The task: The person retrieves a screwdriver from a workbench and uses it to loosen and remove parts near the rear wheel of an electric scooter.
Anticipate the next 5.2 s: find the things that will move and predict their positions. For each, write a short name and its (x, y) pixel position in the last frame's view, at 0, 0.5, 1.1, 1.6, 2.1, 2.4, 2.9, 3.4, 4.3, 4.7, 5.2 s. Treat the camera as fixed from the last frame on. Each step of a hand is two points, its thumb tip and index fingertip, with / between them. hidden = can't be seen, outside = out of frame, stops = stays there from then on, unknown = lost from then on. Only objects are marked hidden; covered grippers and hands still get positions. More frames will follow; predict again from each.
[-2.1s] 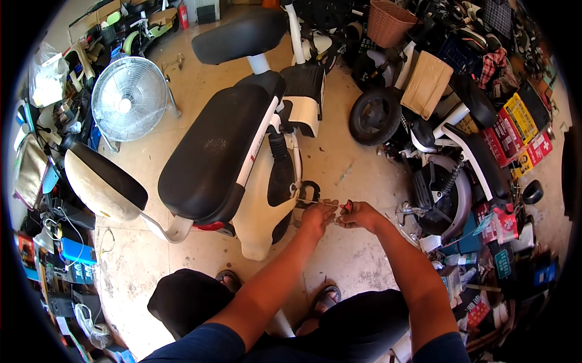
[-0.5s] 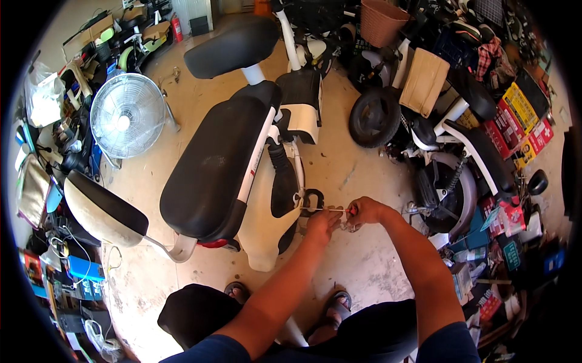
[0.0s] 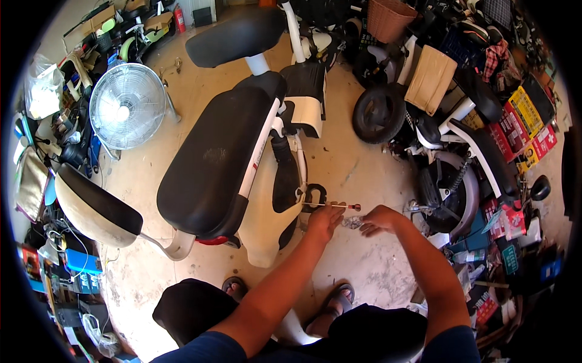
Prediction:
right hand: (358, 217)/(361, 223) (353, 203)/(348, 205) (362, 198)/(349, 216) (360, 201)/(354, 194) (354, 212)/(353, 200) (356, 209)/(350, 214) (357, 208)/(354, 207) (360, 212)/(359, 199) (357, 214)/(349, 207) (358, 217)/(351, 207) (356, 227)/(356, 218)

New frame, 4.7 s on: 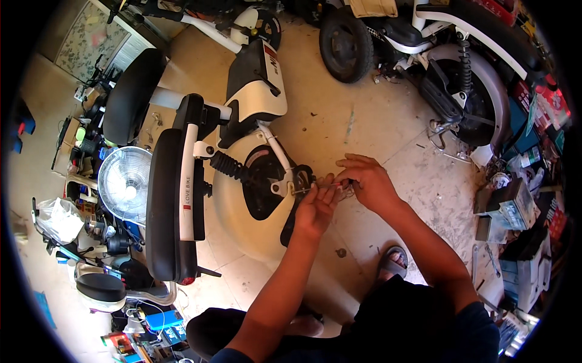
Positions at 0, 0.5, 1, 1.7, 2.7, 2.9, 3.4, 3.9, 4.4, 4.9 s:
T-handle wrench with red and black grip: (327, 185) (333, 186) (330, 189) (322, 179) (331, 168) (333, 169) (337, 166) (335, 170) stops
left hand: (313, 184)/(322, 179) (315, 185)/(325, 180) (316, 186)/(326, 182) (357, 160)/(352, 168) (335, 181)/(333, 159) (328, 181)/(334, 164) (331, 180)/(336, 165) (332, 182)/(336, 169) (333, 180)/(335, 167) (330, 181)/(331, 172)
right hand: (356, 182)/(341, 175) (363, 193)/(357, 184) (347, 199)/(348, 197) (348, 192)/(345, 190) (350, 169)/(345, 162) (353, 162)/(346, 157) (358, 161)/(361, 160) (354, 163)/(346, 155) (363, 164)/(353, 154) (354, 177)/(350, 171)

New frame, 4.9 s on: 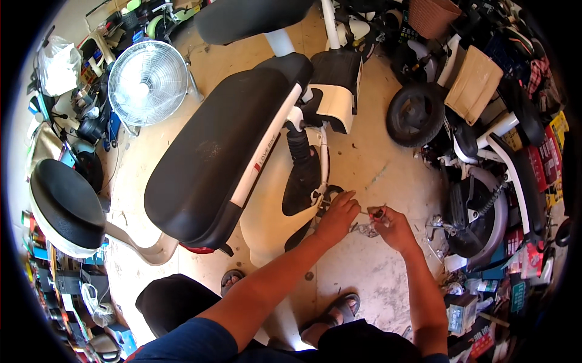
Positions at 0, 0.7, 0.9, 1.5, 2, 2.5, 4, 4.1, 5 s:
right hand: (372, 223)/(370, 216) (378, 216)/(376, 205) (379, 218)/(376, 213) (384, 213)/(375, 216) (378, 223)/(378, 218) (375, 224)/(375, 208) (375, 225)/(375, 217) (379, 222)/(371, 222) (383, 215)/(368, 224)

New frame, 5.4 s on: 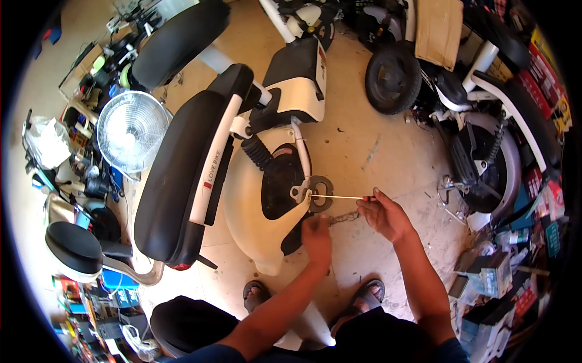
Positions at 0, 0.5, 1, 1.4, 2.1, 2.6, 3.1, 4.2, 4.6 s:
T-handle wrench with red and black grip: (348, 198) (349, 200) (349, 195) (346, 204) (347, 199) (348, 205) (349, 204) (344, 220) (343, 219)
left hand: (328, 219)/(322, 215) (311, 207)/(307, 202) (314, 209)/(312, 203) (313, 211)/(312, 205) (313, 209)/(315, 204) (336, 200)/(345, 201) (337, 196)/(346, 194) (333, 206)/(341, 201) (344, 212)/(352, 206)
right hand: (378, 190)/(369, 198) (373, 209)/(370, 210) (368, 207)/(369, 188) (374, 207)/(367, 194) (374, 208)/(368, 199) (375, 210)/(370, 208) (381, 210)/(367, 217) (343, 197)/(336, 200) (338, 205)/(334, 204)

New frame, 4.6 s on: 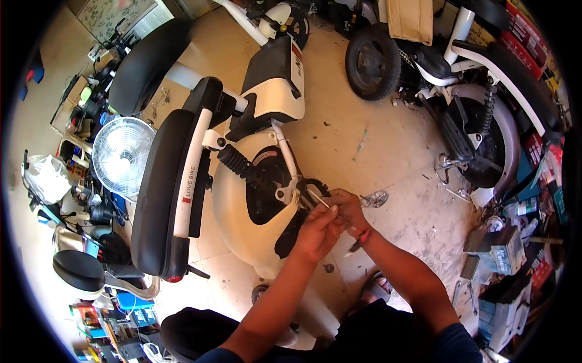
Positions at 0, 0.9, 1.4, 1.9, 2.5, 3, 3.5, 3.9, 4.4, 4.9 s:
T-handle wrench with red and black grip: (335, 214) (351, 275) (275, 314) (292, 311) (290, 277) (316, 261) (341, 253) (287, 287) (351, 247) (351, 214)
black loop-shaped footrest: (315, 193) (412, 238) (425, 253) (419, 253) hidden hidden hidden hidden (419, 266) (419, 266)
left hand: (334, 207)/(342, 200) (343, 286)/(348, 276) (271, 321)/(284, 307) (269, 312)/(282, 305) (282, 289)/(279, 277) (320, 289)/(307, 255) (304, 306)/(306, 282) (300, 339)/(292, 319) (262, 309)/(255, 291) (290, 246)/(282, 227)
right hand: (331, 199)/(328, 199) (415, 237)/(413, 238) (426, 254)/(425, 251) (420, 252)/(426, 245) (336, 262)/(327, 232) (301, 262)/(299, 235) (366, 192)/(352, 175) (294, 295)/(291, 285) (344, 257)/(341, 254) (353, 225)/(354, 209)

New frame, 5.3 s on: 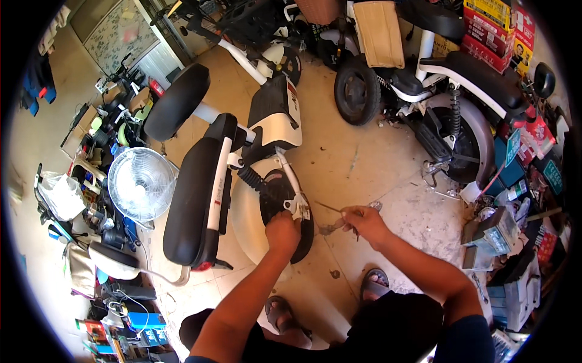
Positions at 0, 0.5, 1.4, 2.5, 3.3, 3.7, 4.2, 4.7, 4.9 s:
T-handle wrench with red and black grip: (344, 212) (333, 222) (335, 207) (337, 206) (337, 208) stops
left hand: (300, 223)/(291, 219) (299, 219)/(290, 225) (315, 203)/(322, 203) (315, 204)/(322, 201) stops
right hand: (344, 215)/(341, 215) (337, 222)/(332, 222) (345, 210)/(347, 203) (365, 207)/(366, 201) (355, 206)/(352, 198) (358, 208)/(348, 205) (360, 209)/(358, 201) (356, 211)/(353, 201) (356, 214)/(353, 206)

